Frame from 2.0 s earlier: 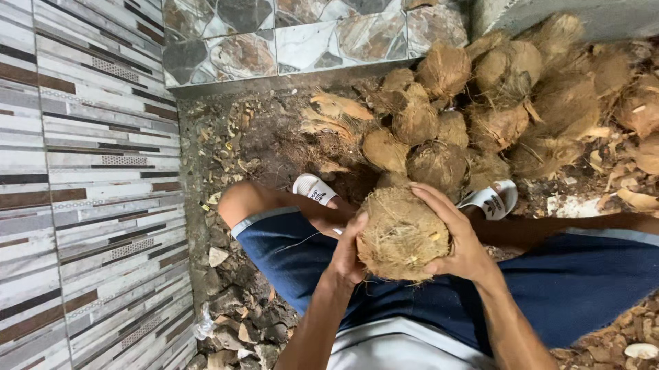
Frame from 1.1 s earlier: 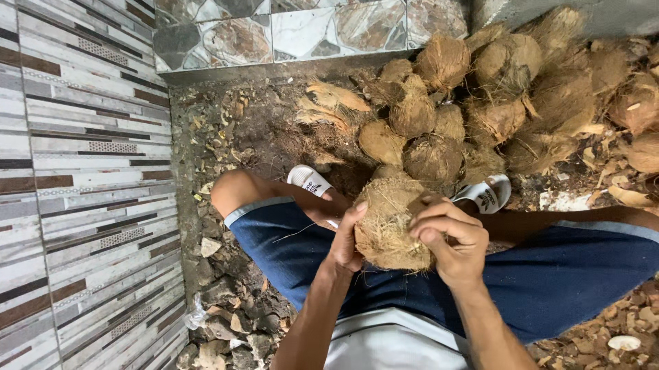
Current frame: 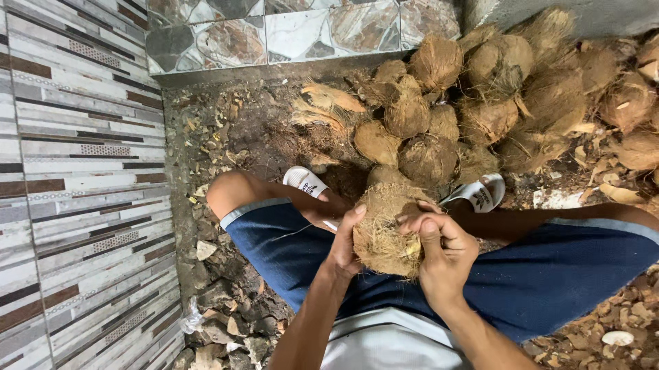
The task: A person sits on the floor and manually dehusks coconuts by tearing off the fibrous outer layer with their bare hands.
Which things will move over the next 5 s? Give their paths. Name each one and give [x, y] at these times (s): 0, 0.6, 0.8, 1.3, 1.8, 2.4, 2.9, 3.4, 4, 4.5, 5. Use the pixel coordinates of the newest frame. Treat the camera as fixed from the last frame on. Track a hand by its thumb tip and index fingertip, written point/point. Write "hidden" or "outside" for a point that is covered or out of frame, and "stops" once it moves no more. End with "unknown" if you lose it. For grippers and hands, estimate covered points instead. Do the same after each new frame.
sprouted brown coconut: [393, 229] [391, 228] [394, 227] [392, 225] [386, 222] [383, 223] [381, 219] [386, 217] [361, 217] [368, 210] [350, 192]
left hand: [363, 213]/[389, 208] [373, 210]/[372, 202] [375, 205]/[382, 198] [365, 210]/[373, 200] [355, 200]/[369, 196] [348, 210]/[369, 206] [348, 206]/[368, 201] [344, 207]/[372, 200] [314, 196]/[339, 193] [312, 191]/[340, 190] [317, 189]/[330, 176]
right hand: [428, 224]/[412, 235] [418, 258]/[397, 241] [433, 231]/[411, 243] [449, 206]/[423, 224] [406, 242]/[401, 237] [461, 211]/[441, 203] [409, 232]/[407, 225] [457, 217]/[447, 232] [475, 181]/[454, 192] [406, 168]/[394, 162] [372, 148]/[359, 148]

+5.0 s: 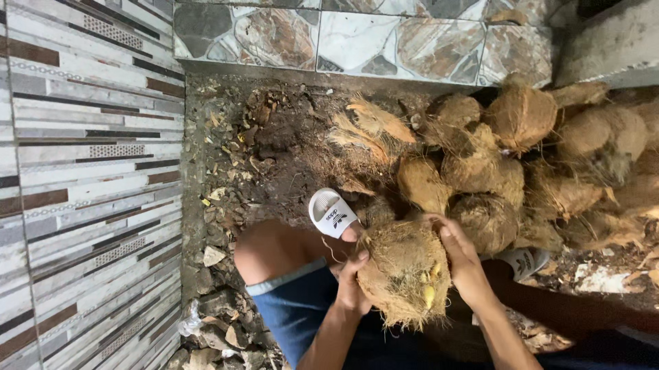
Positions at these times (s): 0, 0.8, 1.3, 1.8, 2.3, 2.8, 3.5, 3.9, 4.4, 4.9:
sprouted brown coconut: [404, 272] [402, 268] [400, 259] [397, 248] [394, 233] [435, 300] [453, 344] [460, 347] [455, 342] [458, 339]
left hand: [366, 261]/[375, 233] [363, 268]/[379, 262] unknown
right hand: [445, 234]/[423, 221] [390, 134]/[386, 114] [360, 136]/[379, 107] [360, 146]/[380, 118] [451, 211]/[412, 198] [480, 278]/[460, 251] outside outside outside outside

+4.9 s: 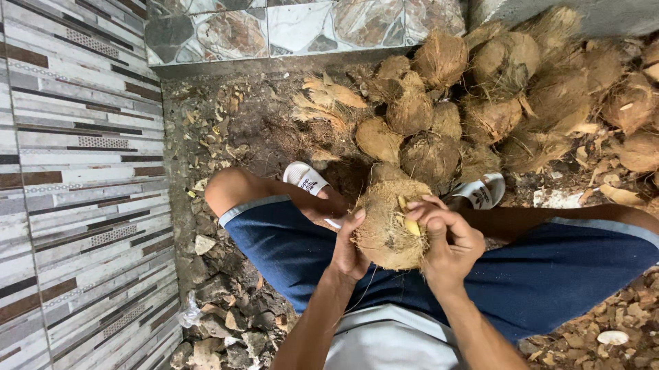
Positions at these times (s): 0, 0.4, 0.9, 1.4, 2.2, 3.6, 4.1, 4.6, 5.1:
sprouted brown coconut: [394, 224] [391, 224] [398, 224] [396, 218] [394, 214] [394, 222] [399, 223] [394, 225] [405, 238]
left hand: [365, 209]/[383, 207] [360, 209]/[376, 205] [366, 208]/[386, 201] [361, 209]/[379, 199] [354, 203]/[374, 196] [365, 211]/[373, 202] [365, 224]/[380, 205] [363, 212]/[390, 204] [375, 215]/[396, 217]
right hand: [431, 221]/[419, 228] [425, 235]/[407, 231] [445, 201]/[425, 218] [430, 225]/[415, 224] [431, 233]/[409, 220] [436, 244]/[412, 233] [458, 221]/[435, 233] [427, 258]/[411, 253] [448, 243]/[432, 255]

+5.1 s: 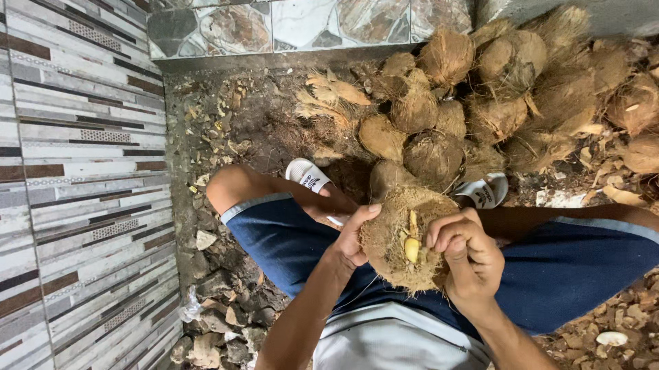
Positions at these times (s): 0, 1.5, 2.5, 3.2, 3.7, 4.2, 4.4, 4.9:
sprouted brown coconut: [409, 237] [406, 223] [407, 219] [409, 226] [398, 219] [404, 231] stops
left hand: [378, 213]/[399, 216] [376, 203]/[393, 202] [371, 214]/[386, 208] [378, 214]/[393, 207] [365, 216]/[380, 200] [370, 214]/[385, 208] [365, 207]/[384, 203] [374, 199]/[391, 199]
right hand: [455, 244]/[437, 255] [444, 236]/[428, 209] [467, 210]/[443, 217] [468, 214]/[439, 232] [444, 233]/[418, 238] [471, 230]/[443, 245] [465, 238]/[434, 231] [452, 214]/[432, 223]

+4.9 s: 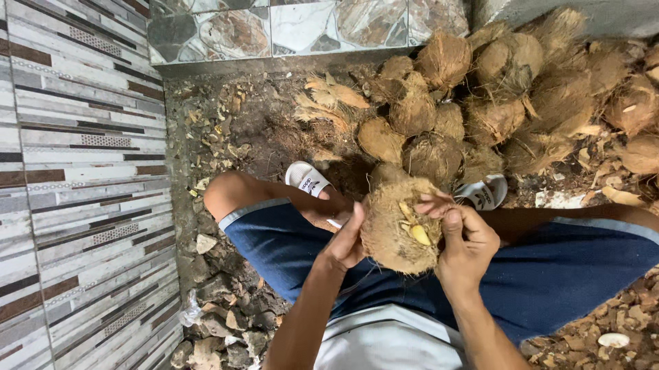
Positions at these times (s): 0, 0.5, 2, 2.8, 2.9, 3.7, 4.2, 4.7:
sprouted brown coconut: [404, 225] [409, 225] [407, 225] [404, 238] [405, 240] [409, 244] [413, 238] [414, 234]
strip of coconut husk fiber: hidden hidden hidden hidden hidden [444, 256] [451, 253] [456, 250]
left hand: [373, 198]/[390, 198] [385, 217]/[391, 210] [379, 217]/[374, 202] [375, 224]/[377, 235] [374, 226]/[388, 230] [383, 226]/[387, 212] [388, 221]/[398, 208] [393, 220]/[386, 196]
right hand: [450, 212]/[430, 222] [454, 208]/[432, 224] [479, 215]/[453, 228] [438, 281]/[428, 279] [445, 271]/[430, 279] [486, 235]/[474, 253] [501, 226]/[471, 252] [516, 223]/[486, 246]

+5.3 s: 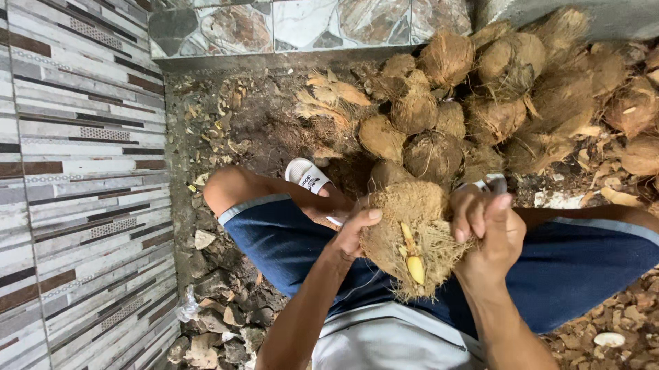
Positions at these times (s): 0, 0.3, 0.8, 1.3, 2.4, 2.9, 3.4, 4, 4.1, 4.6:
sprouted brown coconut: [409, 235] [412, 233] [411, 234] [416, 238] [405, 230] [403, 236] [396, 230] [391, 229] [389, 232] [391, 218]
strip of coconut husk fiber: [449, 245] [457, 241] [460, 241] [478, 232] [484, 199] [487, 184] [500, 213] [459, 180] [457, 183] [491, 178]
left hand: [381, 226]/[385, 212] [384, 219]/[386, 208] [386, 220]/[392, 209] [390, 229]/[398, 220] [372, 216]/[385, 205] [371, 216]/[389, 209] [360, 227]/[366, 209] [354, 208]/[372, 206] [355, 206]/[373, 204] [345, 205]/[372, 196]
right hand: [514, 205]/[476, 243] [533, 210]/[503, 247] [515, 210]/[464, 244] [536, 185]/[512, 234] [537, 169]/[497, 197] [526, 154]/[486, 193] [543, 209]/[502, 198] [498, 161]/[459, 170] [489, 161]/[456, 181] [521, 163]/[496, 165]

